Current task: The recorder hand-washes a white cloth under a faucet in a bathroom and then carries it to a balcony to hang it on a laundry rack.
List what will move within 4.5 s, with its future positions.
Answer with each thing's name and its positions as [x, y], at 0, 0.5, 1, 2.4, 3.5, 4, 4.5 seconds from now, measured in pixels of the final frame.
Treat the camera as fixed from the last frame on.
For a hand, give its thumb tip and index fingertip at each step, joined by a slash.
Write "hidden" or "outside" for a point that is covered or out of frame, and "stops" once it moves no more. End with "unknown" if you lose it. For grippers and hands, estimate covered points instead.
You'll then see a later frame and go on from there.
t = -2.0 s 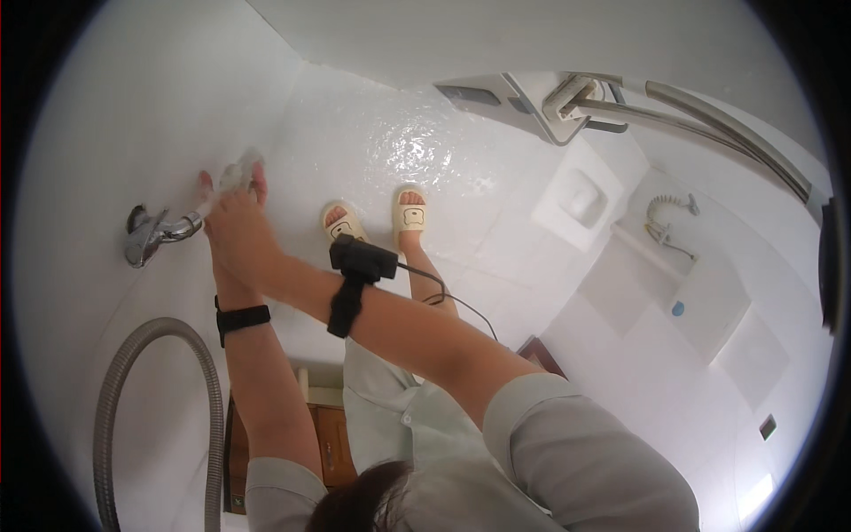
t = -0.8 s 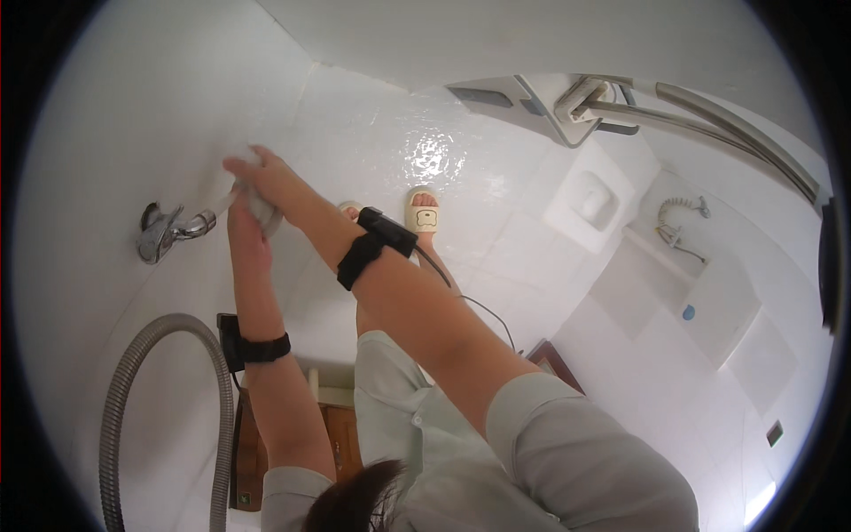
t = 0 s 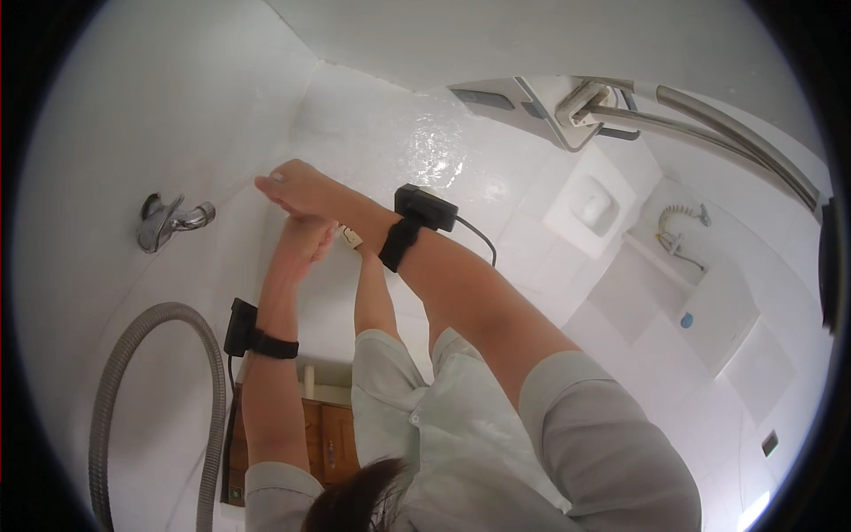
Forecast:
small white sock: [278, 177] [510, 292] [614, 347] [606, 399] [591, 414] [282, 223] [233, 141]
small white sock: hidden hidden hidden hidden hidden [274, 230] [228, 145]
left hand: [335, 216]/[329, 226] [382, 267]/[355, 230] [337, 428]/[328, 424] [244, 457]/[229, 434] [197, 429]/[178, 410] [229, 366]/[236, 343] [209, 150]/[246, 143]
right hand: [260, 192]/[279, 207] [393, 189]/[398, 188] [619, 328]/[632, 309] [614, 386]/[625, 372] [583, 418]/[599, 402] [297, 234]/[302, 196] [218, 169]/[216, 149]

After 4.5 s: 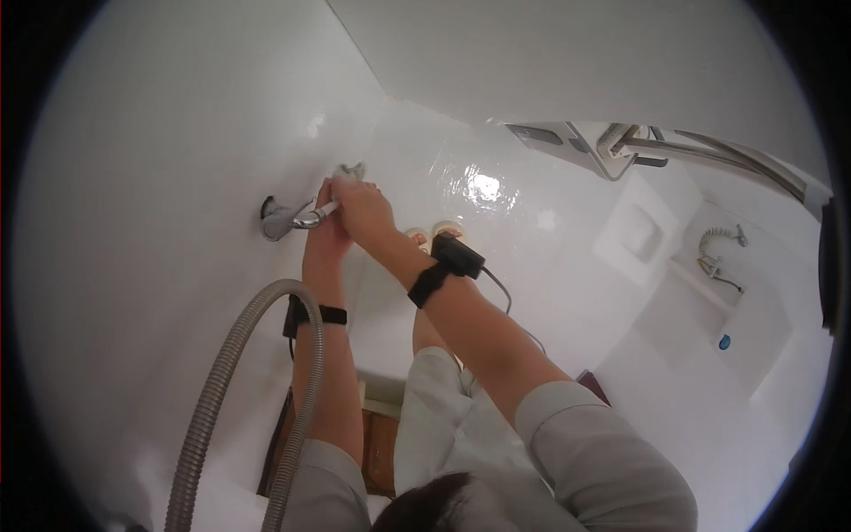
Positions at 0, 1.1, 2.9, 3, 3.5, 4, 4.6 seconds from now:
small white sock: [348, 174] [388, 177] [350, 193] [325, 209] [356, 213] [360, 211] [648, 419]
small white sock: [344, 177] [365, 240] [346, 197] [322, 214] [354, 224] [357, 220] hidden
chrome faucet handle: [285, 221] [285, 221] [285, 221] [285, 221] [285, 221] [324, 223] outside
left hand: [325, 179]/[356, 177] [358, 217]/[353, 200] [335, 210]/[353, 200] [319, 219]/[335, 208] [336, 236]/[321, 226] [346, 228]/[336, 223] [635, 434]/[649, 380]
right hand: [338, 195]/[337, 179] [399, 165]/[407, 161] [341, 231]/[340, 219] [332, 238]/[331, 223] [340, 210]/[344, 201] [357, 189]/[358, 191] [651, 443]/[648, 439]

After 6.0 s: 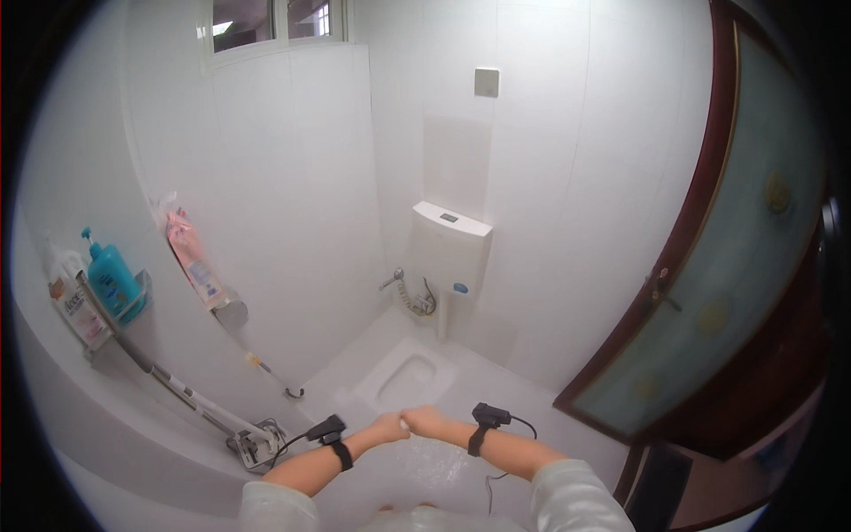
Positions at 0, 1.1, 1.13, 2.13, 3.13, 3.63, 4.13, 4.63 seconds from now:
small white sock: [404, 424] hidden hidden [364, 441] [381, 401] [413, 400] [562, 427] [661, 411]
small white sock: hidden hidden hidden hidden hidden hidden [562, 425] [661, 409]
left hand: [408, 435]/[404, 429] [384, 418]/[383, 408] [385, 414]/[383, 403] [379, 438]/[366, 443] [374, 399]/[373, 393] [411, 395]/[420, 382] [533, 422]/[527, 432] [662, 407]/[665, 416]
right hand: [408, 425]/[402, 417] [389, 410]/[390, 403] [391, 410]/[393, 403] [371, 430]/[366, 419] [378, 409]/[382, 405] [401, 409]/[405, 414] [557, 433]/[560, 435] [662, 414]/[659, 419]

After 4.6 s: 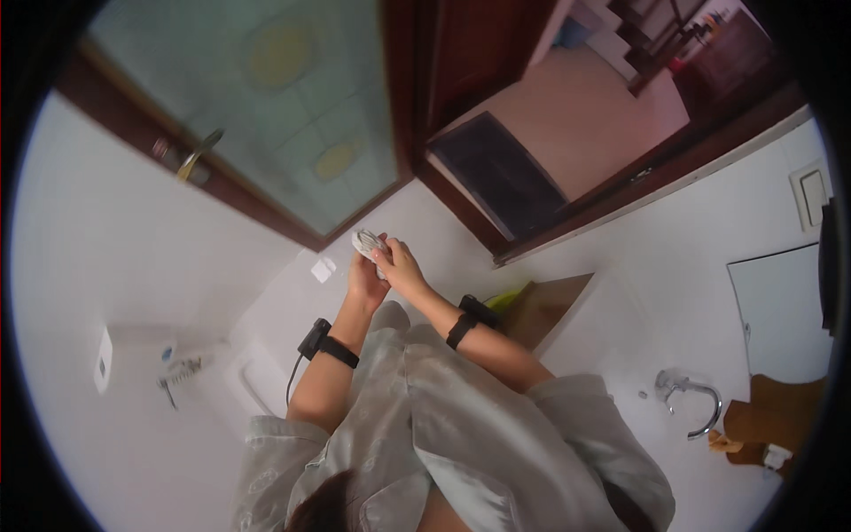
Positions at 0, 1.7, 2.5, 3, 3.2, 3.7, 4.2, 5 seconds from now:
small white sock: [368, 245] [546, 48] [612, 62] [619, 61] [628, 58] [654, 58] [668, 62] [685, 67]
small white sock: [366, 243] [546, 48] [612, 62] [619, 61] [628, 58] [654, 58] [668, 62] [685, 67]
left hand: [362, 243]/[385, 237] [551, 53]/[555, 50] [617, 60]/[615, 65] [621, 57]/[617, 61] [631, 55]/[627, 58] [654, 56]/[652, 58] [666, 59]/[662, 58] [685, 67]/[684, 68]
right hand: [373, 252]/[382, 247] [738, 143]/[744, 157] unknown

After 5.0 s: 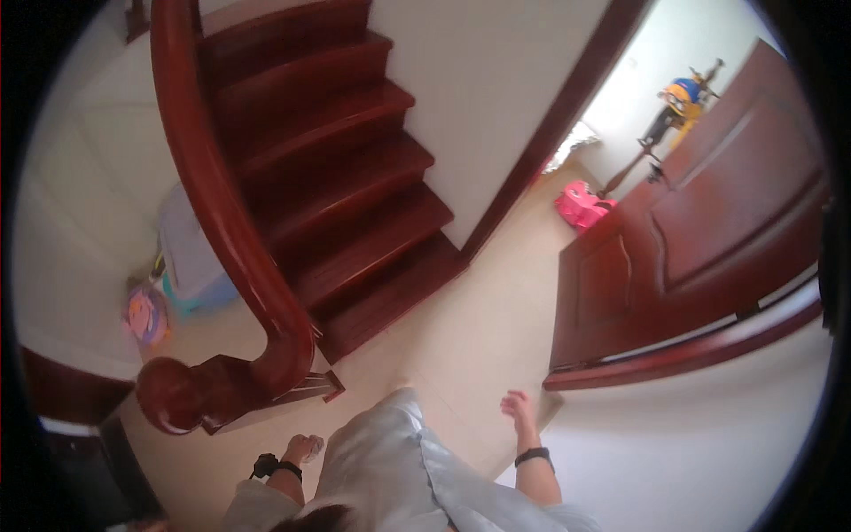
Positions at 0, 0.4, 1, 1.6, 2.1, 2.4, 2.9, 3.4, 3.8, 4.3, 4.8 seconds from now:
small white sock: [312, 448] [323, 385] [351, 264] [288, 14] outside outside outside hidden hidden hidden hidden
small white sock: [312, 448] [323, 385] [351, 264] [283, 17] outside outside outside hidden hidden hidden hidden
left hand: [314, 449]/[312, 449] [361, 388]/[357, 401] [344, 252]/[341, 266] [286, 13]/[279, 18] outside outside outside unknown
right hand: [511, 396]/[508, 391] [529, 315]/[525, 314] [446, 159]/[441, 163] [292, 11]/[288, 17] outside outside outside outside unknown

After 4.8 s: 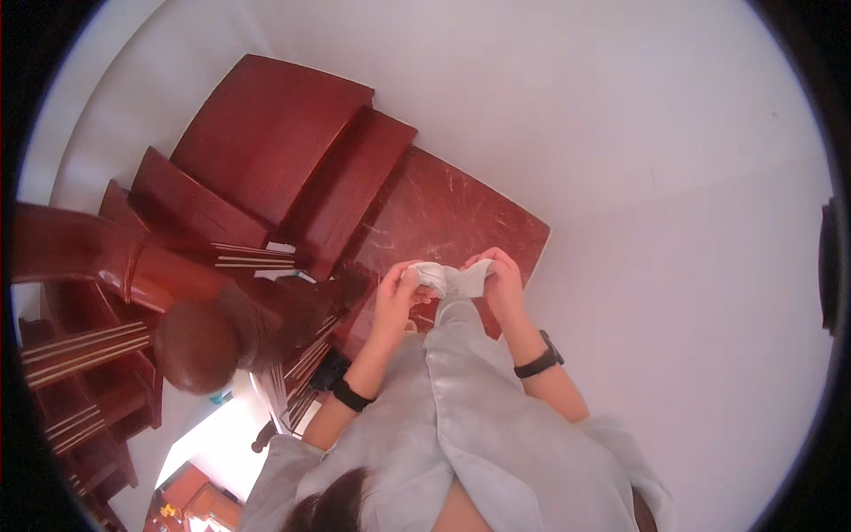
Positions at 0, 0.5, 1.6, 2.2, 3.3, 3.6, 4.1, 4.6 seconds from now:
small white sock: [469, 278] [487, 380] [289, 27] hidden hidden hidden hidden hidden
small white sock: [428, 277] [462, 362] hidden hidden hidden hidden hidden hidden
left hand: [416, 271]/[424, 265] [439, 343]/[458, 351] [191, 97]/[200, 93] unknown
right hand: [487, 267]/[481, 262] [479, 378]/[475, 370] [291, 15]/[295, 15] unknown

